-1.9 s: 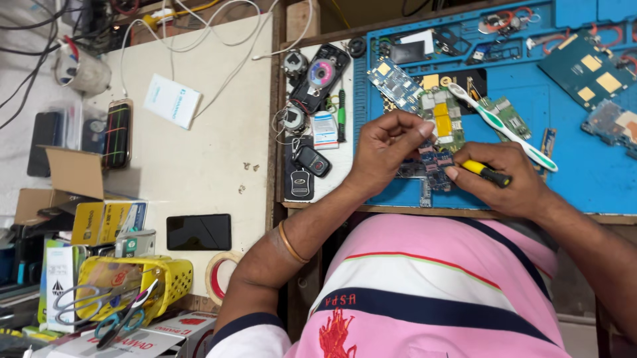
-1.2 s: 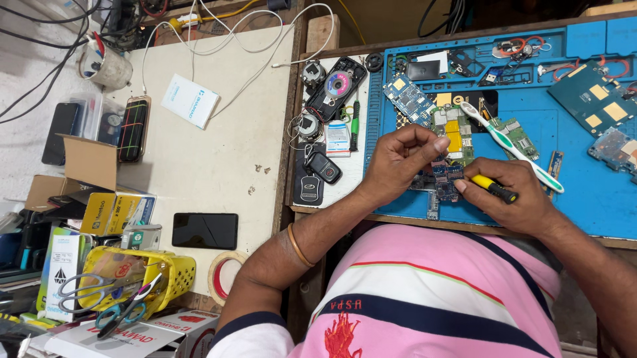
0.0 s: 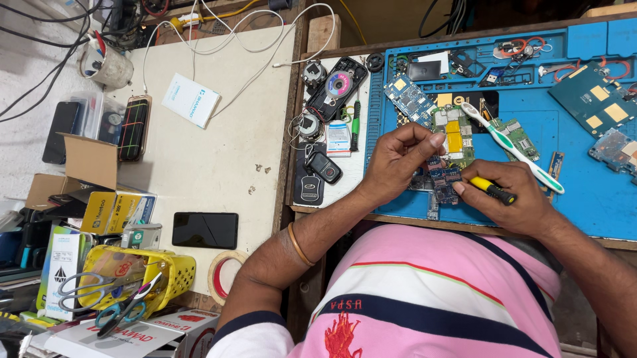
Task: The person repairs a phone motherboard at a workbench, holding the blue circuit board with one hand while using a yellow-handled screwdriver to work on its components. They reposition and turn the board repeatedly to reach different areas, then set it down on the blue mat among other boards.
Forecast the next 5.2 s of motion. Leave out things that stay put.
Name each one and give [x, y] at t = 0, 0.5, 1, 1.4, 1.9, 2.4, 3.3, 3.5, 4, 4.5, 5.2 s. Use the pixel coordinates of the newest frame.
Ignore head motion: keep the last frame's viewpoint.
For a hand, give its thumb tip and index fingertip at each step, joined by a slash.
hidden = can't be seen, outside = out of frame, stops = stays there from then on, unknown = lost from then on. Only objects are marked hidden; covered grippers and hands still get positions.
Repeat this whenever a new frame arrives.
blue phone circuit board: [442, 177] [509, 175] [545, 180] [549, 181] [550, 164] [559, 140] [562, 110] [559, 105] [554, 100] [595, 79] [563, 32]
yellow-handled screwdriver: [482, 184] [551, 183] [592, 186] [599, 189] [600, 173] [611, 149] [611, 119] [607, 115] [608, 110] [631, 86] [607, 49]
left hand: [435, 141]/[439, 148] [505, 153]/[511, 132] [536, 151]/[540, 122] [540, 142]/[543, 132] [542, 124]/[541, 123] [546, 115]/[550, 97] [551, 158]/[556, 58] [549, 152]/[553, 57] [547, 146]/[548, 56] [594, 128]/[601, 24] [577, 68]/outside
right hand: [459, 190]/[462, 188] [525, 188]/[528, 190] [563, 192]/[563, 194] [569, 196]/[569, 197] [569, 180]/[571, 181] [579, 152]/[576, 156] [581, 120]/[575, 127] [577, 118]/[572, 124] [579, 111]/[569, 118] [604, 89]/[585, 93] [580, 58]/[567, 60]

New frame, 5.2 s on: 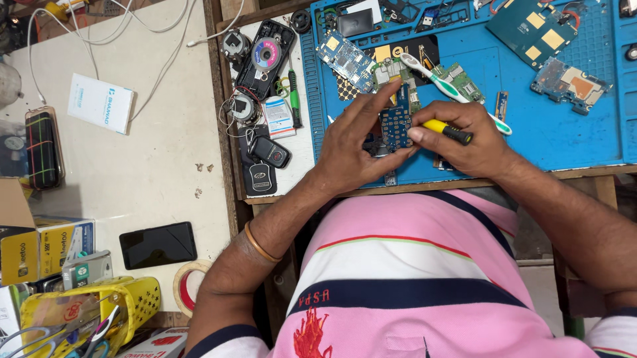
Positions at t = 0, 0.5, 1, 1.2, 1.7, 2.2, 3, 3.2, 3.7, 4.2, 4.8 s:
blue phone circuit board: [397, 120] [389, 103] [365, 80] [359, 72] [353, 66] [342, 64] [331, 68] [329, 62] [329, 44] [317, 32] [302, 18]
yellow-handled screwdriver: [436, 125] [429, 108] [435, 103] [409, 110] [403, 94] [390, 93] [400, 87] [383, 98] [383, 79] [369, 55] [354, 43]
left hand: [410, 153]/[394, 81] [392, 150]/[376, 75] [372, 123]/[349, 63] [367, 116]/[344, 55] [361, 112]/[339, 45] [351, 113]/[328, 46] [342, 114]/[316, 51] [340, 111]/[313, 41] [339, 96]/[312, 25] [328, 86]/[300, 12] [315, 73]/outside
right hand: [417, 135]/[411, 132] [405, 114]/[403, 118] [417, 98]/[407, 76] [396, 111]/[388, 88] [385, 89]/[382, 77] [375, 93]/[369, 81] [377, 81]/[372, 72] [364, 93]/[359, 87] [362, 77]/[359, 73] [350, 52]/[347, 47] [335, 38]/[330, 35]

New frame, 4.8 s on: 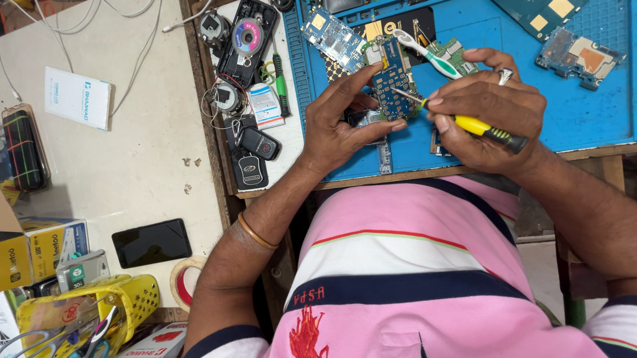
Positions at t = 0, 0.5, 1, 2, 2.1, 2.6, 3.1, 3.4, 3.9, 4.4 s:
blue phone circuit board: [392, 83] [379, 75] [367, 67] [349, 58] [349, 57] [348, 55] [346, 53] [347, 52] [345, 51] [340, 46]
yellow-handled screwdriver: [463, 121] [448, 109] [438, 101] [422, 86] [424, 86] [427, 85] [424, 88] [408, 99] [403, 95] [405, 87]
left hand: [400, 133]/[377, 65] [388, 125]/[364, 56] [377, 119]/[352, 49] [362, 111]/[335, 42] [361, 110]/[334, 41] [360, 105]/[333, 37] [360, 104]/[332, 37] [361, 106]/[333, 36] [359, 105]/[330, 32] [355, 99]/[325, 30]
right hand: [438, 112]/[436, 111] [426, 100]/[423, 99] [416, 95]/[413, 93] [400, 79]/[398, 77] [402, 77]/[399, 75] [404, 76]/[402, 74] [400, 81]/[398, 79] [386, 95]/[381, 92] [380, 92]/[375, 89] [380, 82]/[381, 81]

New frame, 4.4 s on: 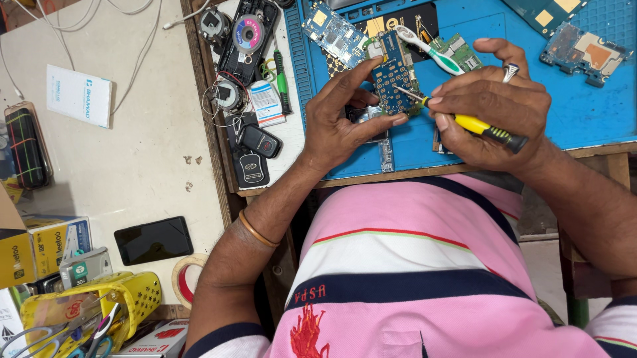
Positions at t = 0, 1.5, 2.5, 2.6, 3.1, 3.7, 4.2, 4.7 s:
blue phone circuit board: [391, 75] [382, 70] [402, 70] [402, 74] [403, 91] [400, 102] [397, 103] [396, 107]
yellow-handled screwdriver: [463, 120] [446, 122] [464, 115] [468, 120] [474, 139] [471, 149] [480, 147] [467, 158]
left hand: [401, 126]/[378, 59] [392, 122]/[368, 54] [406, 120]/[387, 53] [407, 124]/[388, 56] [409, 137]/[388, 73] [407, 146]/[387, 85] [406, 149]/[383, 87] [405, 152]/[383, 92]
right hand: [436, 113]/[439, 114] [420, 117]/[418, 116] [440, 110]/[439, 111] [444, 114]/[443, 113] [450, 132]/[450, 133] [449, 142]/[447, 144] [456, 138]/[455, 140] [444, 153]/[443, 152]

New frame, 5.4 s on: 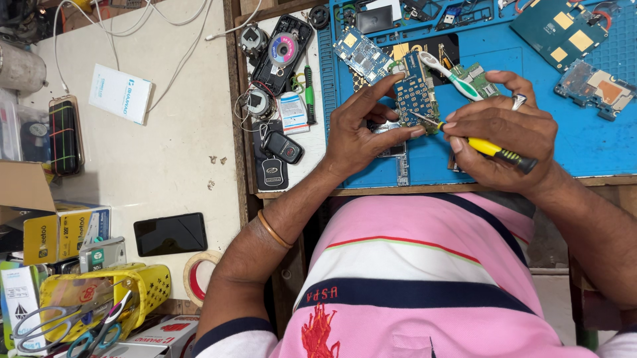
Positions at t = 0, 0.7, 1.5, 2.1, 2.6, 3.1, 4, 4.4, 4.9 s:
yellow-handled screwdriver: [476, 142] [486, 138] [490, 137] [488, 142] [489, 139] [474, 145] [465, 152] stops
right hand: [453, 136]/[453, 137] [463, 128]/[463, 131] [466, 127]/[465, 129] [465, 131]/[464, 133] [463, 129]/[463, 132] [449, 138]/[449, 138] [440, 149]/[440, 147] stops

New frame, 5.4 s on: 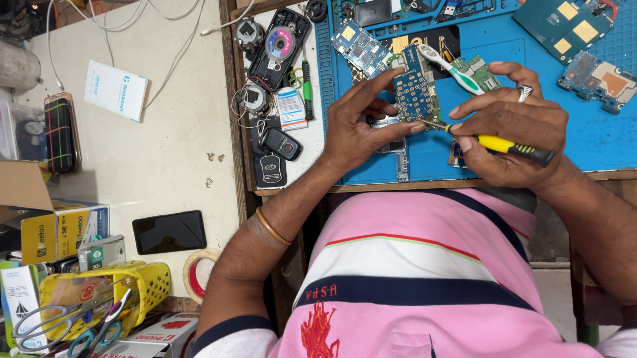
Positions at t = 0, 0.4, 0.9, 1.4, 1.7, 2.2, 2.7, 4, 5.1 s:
yellow-handled screwdriver: [487, 140] [490, 137] [487, 131] [482, 122] [481, 122] [481, 130] [483, 133] [487, 116] [487, 116]
right hand: [463, 134]/[464, 140] [465, 130]/[468, 135] [462, 125]/[463, 125] [458, 119]/[458, 117] [457, 120]/[458, 116] [458, 124]/[457, 126] [458, 129]/[459, 130] [461, 111]/[461, 107] [462, 111]/[463, 109]

